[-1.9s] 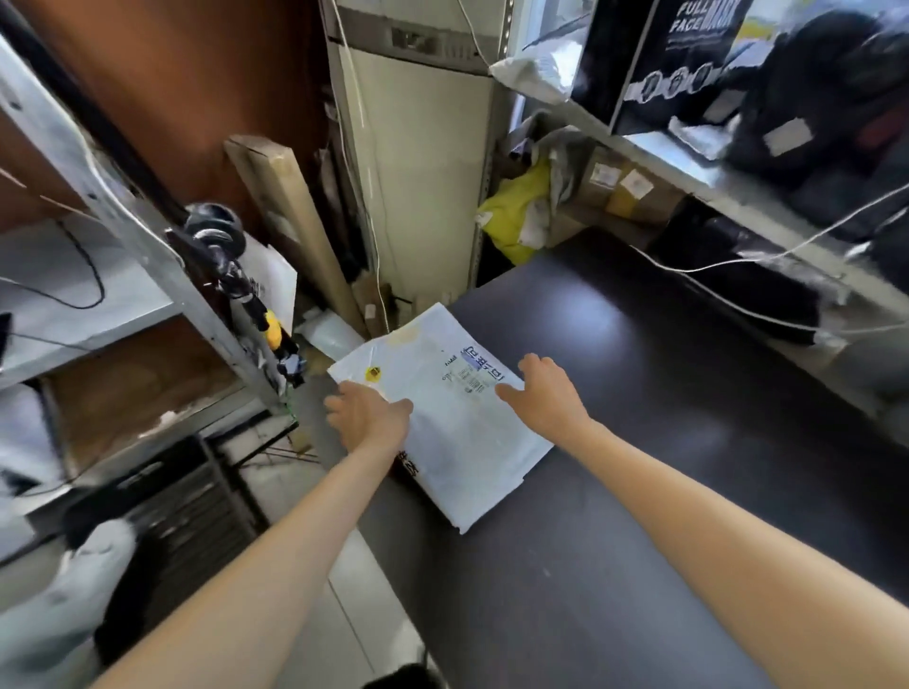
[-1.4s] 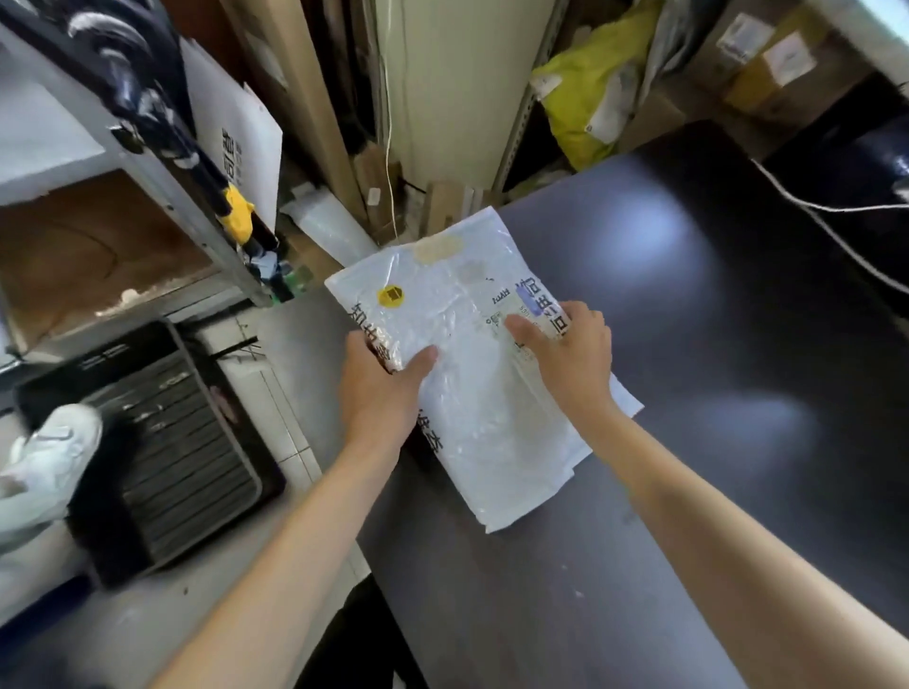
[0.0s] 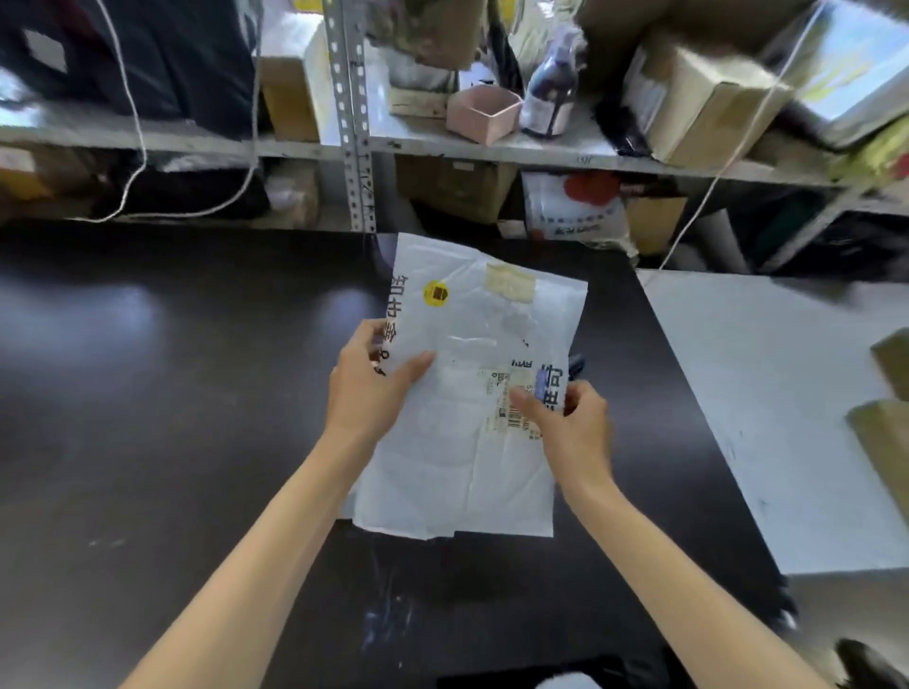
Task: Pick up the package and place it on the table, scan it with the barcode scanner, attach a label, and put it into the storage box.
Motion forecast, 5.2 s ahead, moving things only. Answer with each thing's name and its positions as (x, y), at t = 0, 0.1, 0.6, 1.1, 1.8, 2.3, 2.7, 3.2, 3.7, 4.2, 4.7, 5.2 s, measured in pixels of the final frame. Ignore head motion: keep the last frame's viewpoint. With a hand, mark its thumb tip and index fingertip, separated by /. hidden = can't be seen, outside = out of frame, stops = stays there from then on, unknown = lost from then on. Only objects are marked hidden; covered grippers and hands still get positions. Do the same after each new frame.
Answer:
white plastic mailer package: (466, 391) (478, 406) (454, 439) (463, 452) (442, 495) (438, 485) (443, 455) (444, 448) (443, 447) (479, 459) (471, 472) (471, 472)
black handheld barcode scanner: (575, 368) (575, 368) (575, 368) (575, 368) (575, 368) (570, 386) (546, 425) (552, 420) (557, 419) (576, 377) (569, 359) (577, 367)
white roll of labels: (379, 361) (379, 361) (379, 361) (379, 361) (379, 361) (379, 361) (379, 361) (379, 361) (379, 361) (379, 361) (391, 356) (429, 347)
left hand: (433, 350)/(407, 329) (443, 359)/(422, 347) (413, 425)/(394, 396) (411, 435)/(386, 394) (399, 525)/(394, 479) (394, 519)/(390, 486) (423, 479)/(408, 452) (428, 463)/(412, 442) (428, 461)/(411, 440) (442, 448)/(390, 422) (402, 352)/(374, 347) (424, 343)/(424, 329)
right hand: (507, 389)/(535, 393) (523, 393)/(547, 399) (487, 420)/(526, 415) (487, 430)/(500, 397) (551, 388)/(577, 390) (557, 396)/(571, 382) (517, 434)/(519, 435) (517, 438)/(518, 442) (521, 435)/(532, 449) (554, 383)/(563, 389) (553, 372)/(579, 363) (524, 344)/(544, 317)

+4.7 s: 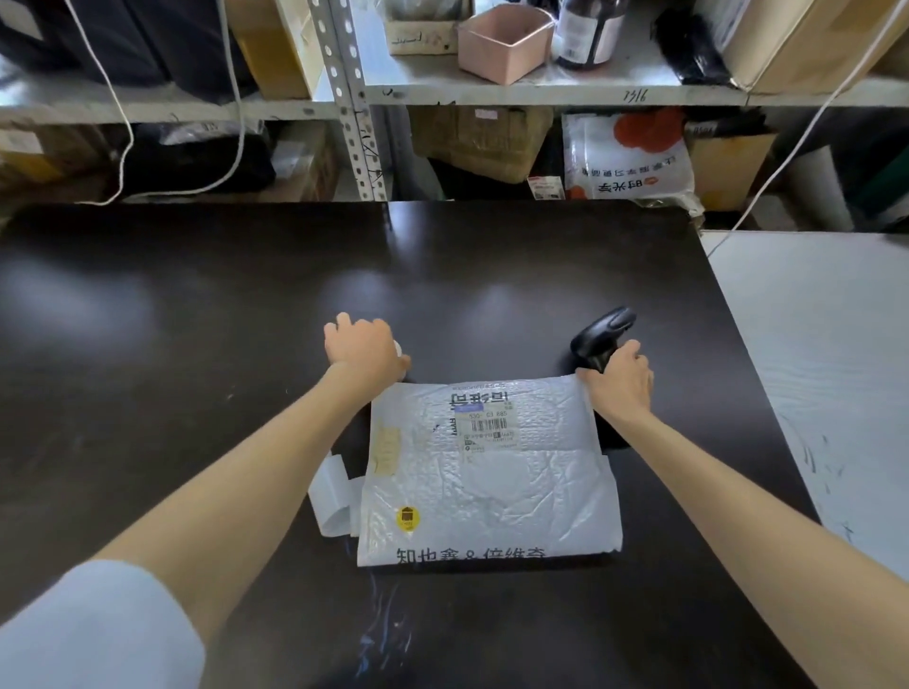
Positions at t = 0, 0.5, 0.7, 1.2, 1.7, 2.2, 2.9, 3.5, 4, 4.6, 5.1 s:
white roll of labels: (395, 349) (431, 344) (439, 365) (423, 406) (426, 419) (418, 439) (418, 448) (420, 446) (430, 431) (377, 341) (365, 349)
white label with black characters: hidden hidden hidden (436, 371) (442, 384) (428, 402) hidden hidden hidden (504, 378) (479, 357)
left hand: (405, 347)/(375, 341) (423, 343)/(426, 323) (434, 370)/(445, 337) (428, 403)/(431, 349) (431, 422)/(433, 380) (437, 441)/(437, 402) (441, 435)/(428, 427) (441, 436)/(428, 434) (442, 444)/(443, 398) (375, 354)/(378, 320) (445, 323)/(438, 368)
right hand: (584, 368)/(617, 357) (547, 340)/(572, 307) (461, 330)/(456, 339) (457, 377)/(441, 360) (451, 393)/(440, 375) (460, 411)/(456, 392) (448, 407)/(453, 408) (446, 408)/(461, 415) (457, 388)/(474, 402) (520, 347)/(532, 376) (488, 325)/(506, 344)

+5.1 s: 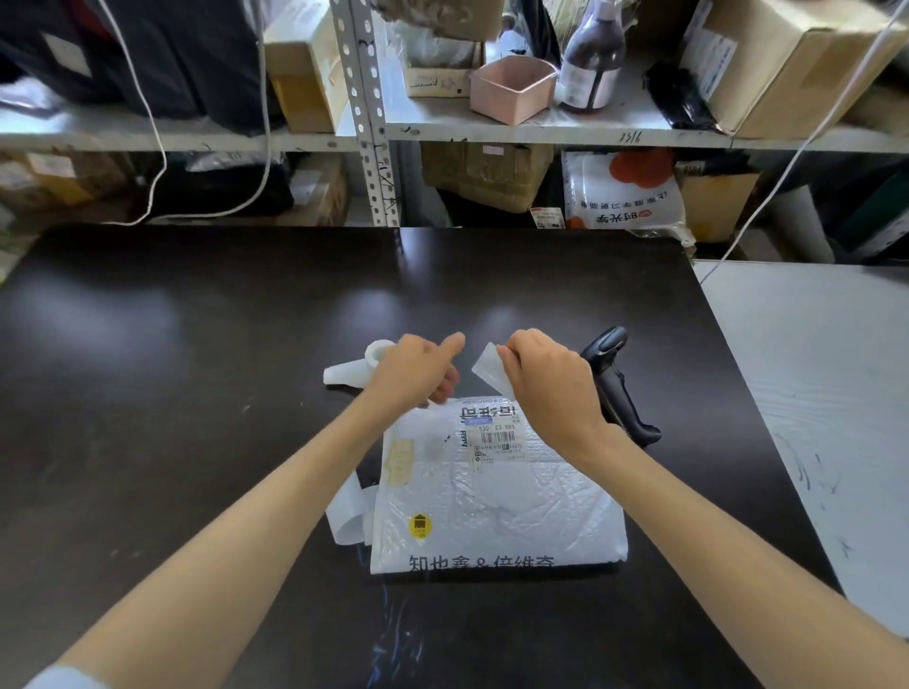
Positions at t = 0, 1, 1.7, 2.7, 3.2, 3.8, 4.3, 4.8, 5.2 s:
white plastic mailer package: (497, 486) (497, 486) (497, 486) (486, 456) (476, 454) outside outside outside outside
white label with black characters: (493, 369) (501, 436) (497, 493) (499, 466) (496, 464) outside outside outside outside
left hand: (461, 337)/(452, 380) (485, 423)/(480, 426) (480, 482)/(477, 484) (440, 426)/(421, 418) (449, 387)/(418, 364) outside outside outside outside
right hand: (502, 339)/(518, 358) (506, 440)/(527, 425) (506, 491)/(521, 476) (539, 452)/(585, 432) (554, 470)/(628, 461) outside unknown

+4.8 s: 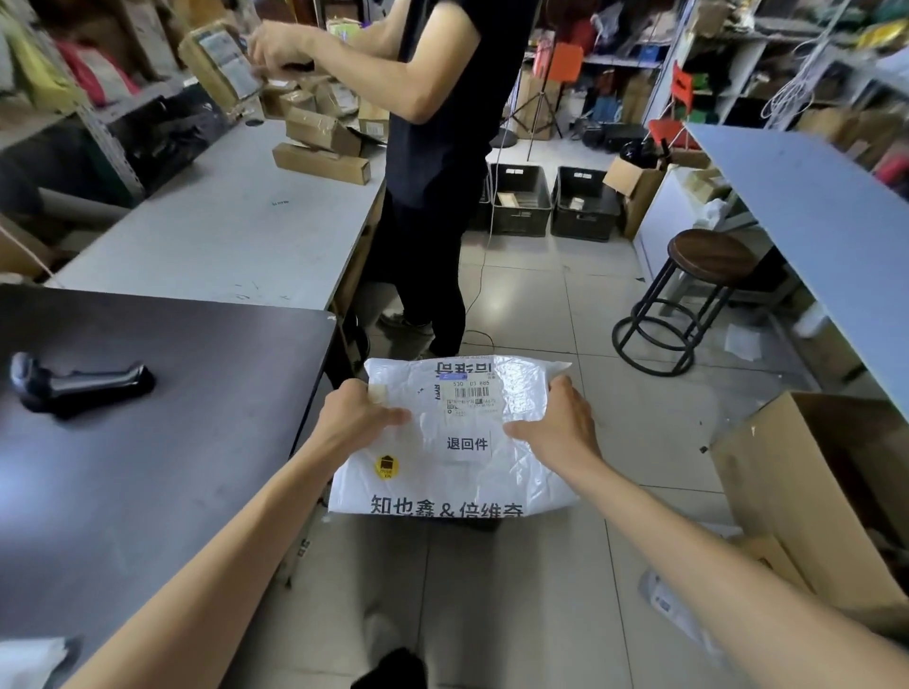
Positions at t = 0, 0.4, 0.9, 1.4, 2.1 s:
white plastic mailer package: (457, 438) (438, 345) (439, 318) (455, 353) (442, 385)
white label with black characters: (467, 443) (448, 354) (449, 329) (457, 365) (440, 399)
left hand: (406, 411)/(383, 409) (399, 330)/(384, 335) (408, 309)/(390, 307) (424, 358)/(397, 341) (425, 397)/(415, 373)
right hand: (506, 423)/(547, 391) (480, 339)/(512, 315) (485, 313)/(500, 292) (487, 353)/(495, 339) (463, 390)/(482, 379)

